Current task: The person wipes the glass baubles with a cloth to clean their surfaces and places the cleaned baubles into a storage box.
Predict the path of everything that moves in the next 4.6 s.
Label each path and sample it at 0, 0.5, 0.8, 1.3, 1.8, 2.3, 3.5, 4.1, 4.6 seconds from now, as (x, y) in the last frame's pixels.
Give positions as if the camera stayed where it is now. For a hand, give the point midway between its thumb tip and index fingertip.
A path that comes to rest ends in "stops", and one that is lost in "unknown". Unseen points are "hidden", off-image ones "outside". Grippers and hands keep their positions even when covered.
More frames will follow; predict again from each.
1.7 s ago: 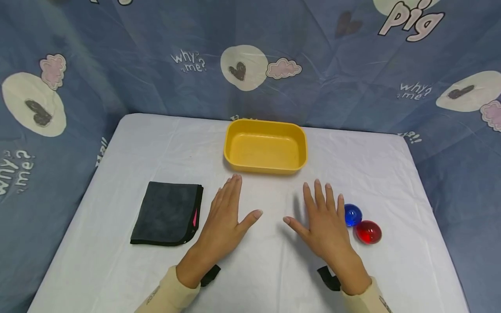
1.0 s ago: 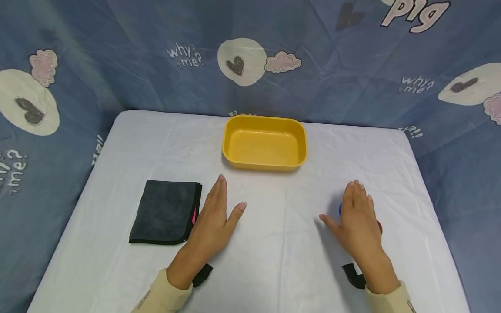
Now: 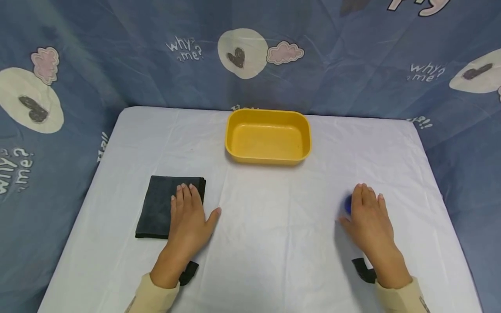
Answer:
folded dark gray cloth: (169, 207) (169, 207) (169, 206) (168, 205) (193, 203) (223, 215) (239, 219) stops
blue glass bauble: (353, 205) (353, 205) (353, 205) (350, 202) (337, 204) (298, 209) (246, 215) (241, 213) (242, 212)
left hand: (199, 197) (188, 199) (182, 197) (176, 198) (185, 196) (205, 203) (234, 207) (229, 202) (232, 200)
right hand: (341, 202) (344, 202) (346, 197) (343, 199) (327, 209) (288, 207) (236, 213) (234, 214) (237, 211)

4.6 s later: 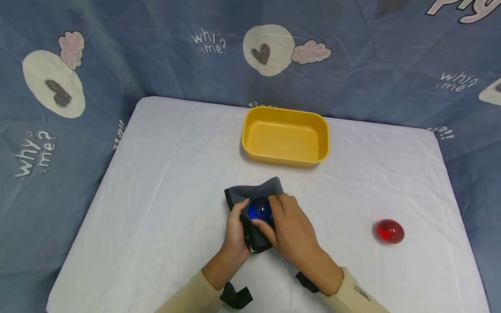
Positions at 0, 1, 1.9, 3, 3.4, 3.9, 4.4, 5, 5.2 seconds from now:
folded dark gray cloth: (254, 215) (256, 219) (258, 220) (264, 225) (265, 227) (263, 221) stops
blue glass bauble: (261, 211) (261, 215) (263, 216) (268, 219) (271, 220) (268, 214) stops
left hand: (248, 198) (247, 201) (249, 202) (255, 206) (255, 205) (254, 201) stops
right hand: (254, 209) (251, 215) (251, 216) (260, 219) stops

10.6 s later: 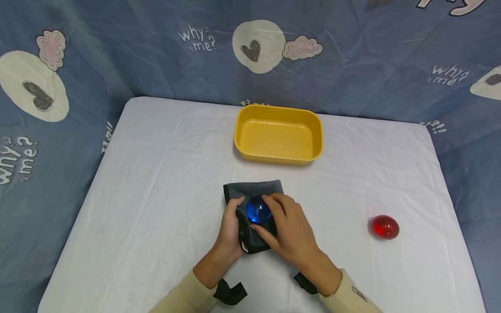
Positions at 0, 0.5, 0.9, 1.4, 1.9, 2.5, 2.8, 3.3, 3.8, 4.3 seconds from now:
folded dark gray cloth: (254, 217) (256, 220) (257, 220) (255, 220) (256, 221) (256, 221) (259, 223) (258, 220) (263, 223) (263, 223)
blue glass bauble: (259, 210) (261, 212) (262, 213) (260, 212) (260, 213) (261, 212) (263, 215) (262, 214) (266, 218) (266, 217)
left hand: (245, 197) (246, 198) (248, 199) (245, 198) (246, 199) (246, 199) (249, 201) (248, 199) (251, 202) (253, 203)

